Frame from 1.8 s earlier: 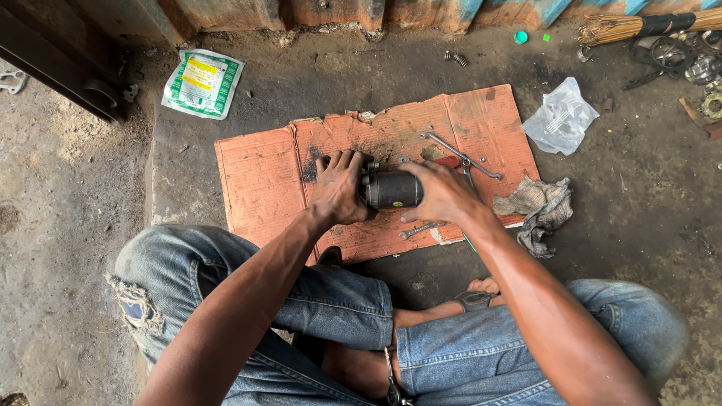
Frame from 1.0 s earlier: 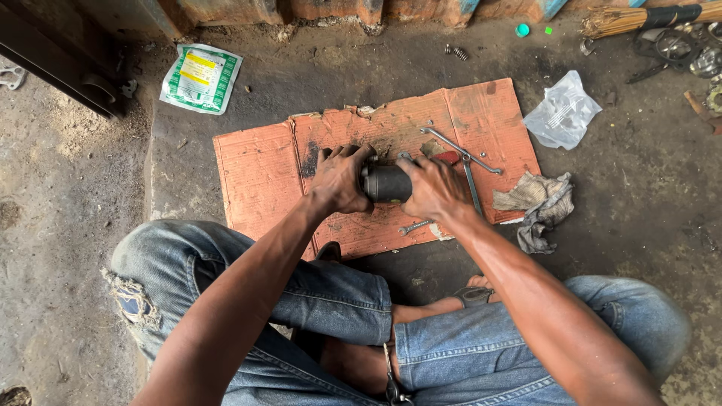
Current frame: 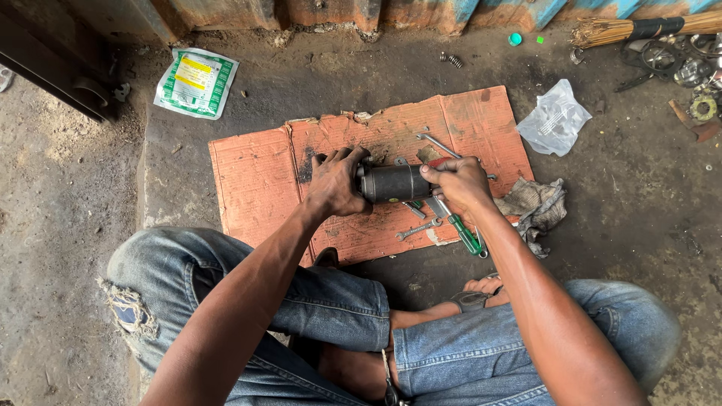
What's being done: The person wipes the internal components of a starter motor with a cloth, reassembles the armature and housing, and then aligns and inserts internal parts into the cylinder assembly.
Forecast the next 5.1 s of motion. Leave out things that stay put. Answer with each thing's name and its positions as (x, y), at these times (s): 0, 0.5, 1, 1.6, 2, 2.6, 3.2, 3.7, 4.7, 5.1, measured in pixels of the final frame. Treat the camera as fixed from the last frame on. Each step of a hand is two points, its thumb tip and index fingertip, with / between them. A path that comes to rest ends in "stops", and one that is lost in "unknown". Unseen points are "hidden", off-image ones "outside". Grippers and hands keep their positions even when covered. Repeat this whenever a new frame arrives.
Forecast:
small steel socket wrench: (415, 210) (415, 210) (415, 210) (415, 210) (415, 210) (415, 210) (415, 210) (415, 210) (405, 210) (453, 154)
right hand: (424, 173)/(429, 179) (427, 168)/(429, 176) (431, 166)/(437, 169) (439, 181)/(430, 193) (433, 188)/(425, 194) (422, 161)/(423, 166) (424, 158)/(427, 168) (424, 156)/(424, 159) (415, 219)/(416, 209) (479, 142)/(471, 148)

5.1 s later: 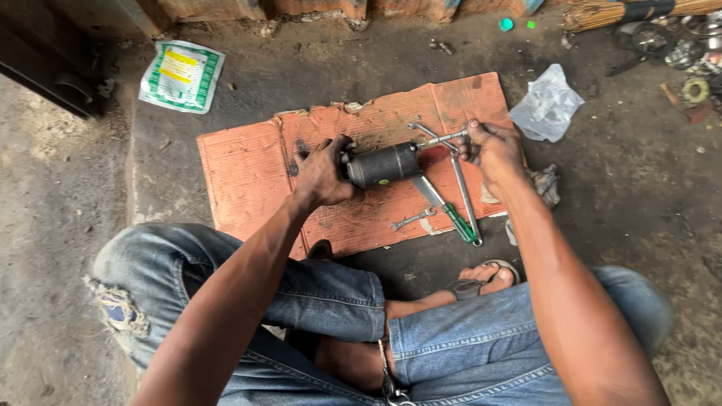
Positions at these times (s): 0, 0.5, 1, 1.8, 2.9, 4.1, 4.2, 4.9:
left hand: (355, 199)/(344, 139) (360, 200)/(348, 140) (358, 201)/(350, 144) (358, 200)/(350, 146) (358, 200)/(350, 142) (360, 199)/(350, 142) (360, 198)/(351, 142) (357, 204)/(355, 148)
right hand: (470, 126)/(462, 133) (450, 133)/(445, 146) (450, 131)/(445, 120) (450, 136)/(448, 119) (447, 140)/(450, 118) (420, 150)/(420, 145) (422, 153)/(422, 146) (419, 188)/(414, 172)

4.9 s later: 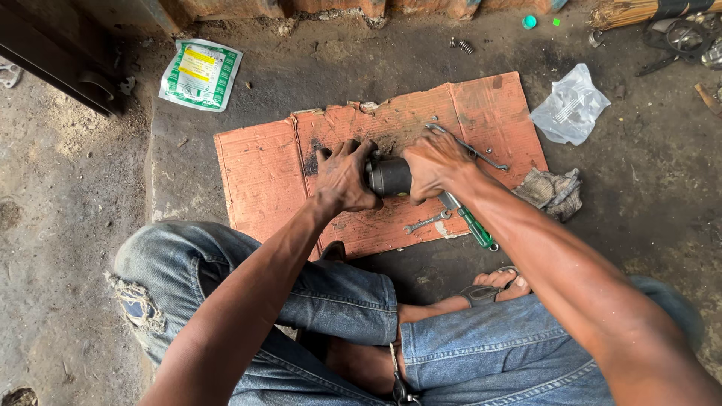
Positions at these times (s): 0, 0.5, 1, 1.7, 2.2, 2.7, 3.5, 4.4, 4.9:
black cylindrical starter motor: (390, 177) (389, 174) (399, 171) (398, 171) (389, 168) (374, 174) (372, 169) (380, 169) (397, 174)
left hand: (371, 204)/(370, 147) (372, 203)/(370, 148) (371, 203)/(368, 144) (370, 204)/(368, 146) (365, 200)/(369, 147) (366, 197)/(366, 132) (360, 188)/(353, 130) (371, 191)/(365, 129) (366, 198)/(367, 144)
right hand: (434, 188)/(430, 173) (423, 190)/(417, 156) (439, 160)/(439, 160) (436, 148)/(441, 173) (409, 203)/(410, 146) (369, 206)/(379, 145) (371, 194)/(380, 148) (381, 195)/(383, 143) (420, 192)/(436, 144)

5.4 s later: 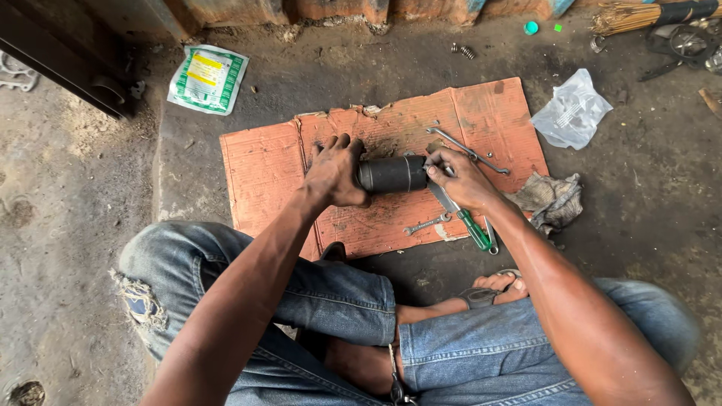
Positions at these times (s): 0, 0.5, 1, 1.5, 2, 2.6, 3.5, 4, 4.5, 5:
black cylindrical starter motor: (389, 175) (388, 174) (387, 174) (380, 177) (379, 176) (384, 171) (382, 166) stops
small steel socket wrench: (447, 169) hidden hidden hidden hidden hidden hidden (451, 166) (439, 148) (440, 148)
left hand: (354, 200)/(355, 146) (356, 203)/(353, 155) (355, 202)/(367, 151) (354, 202)/(377, 159) (353, 200)/(373, 158) (352, 198)/(369, 155) stops
right hand: (427, 170)/(429, 170) (423, 160)/(430, 183) (420, 157)/(429, 183) (401, 209)/(397, 153) (400, 206)/(397, 154) (422, 155)/(423, 164) (426, 151)/(426, 166) (449, 140)/(438, 133) (461, 131)/(462, 124) (455, 136)/(459, 140)

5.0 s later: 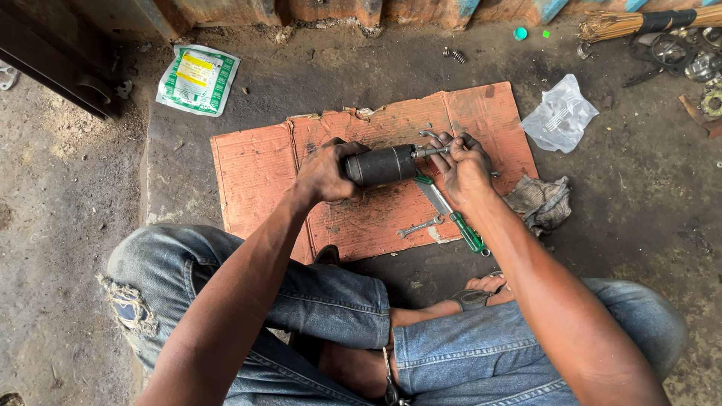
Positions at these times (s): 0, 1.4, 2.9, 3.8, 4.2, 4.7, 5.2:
small steel socket wrench: (437, 151) (436, 164) stops
right hand: (451, 139)/(456, 143) (451, 158)/(446, 160) (454, 158)/(451, 162) (454, 160)/(446, 160) (449, 162)/(445, 162) (453, 163)/(448, 162) (457, 161)/(448, 162)

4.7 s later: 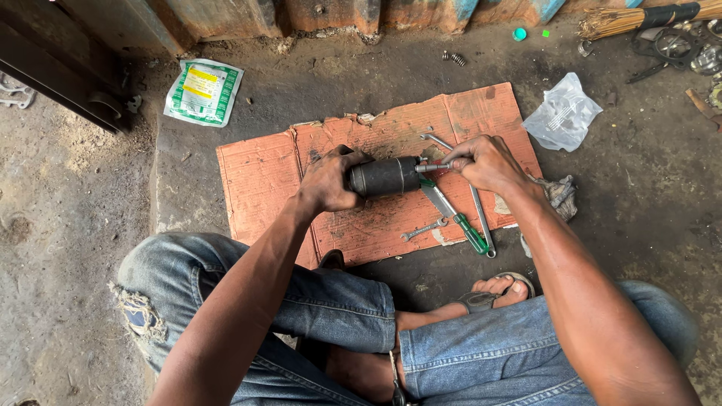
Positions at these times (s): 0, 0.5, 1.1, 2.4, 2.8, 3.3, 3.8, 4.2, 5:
right hand: (455, 162)/(450, 162) (459, 161)/(451, 162) (452, 152)/(449, 156) (444, 162)/(443, 164) stops

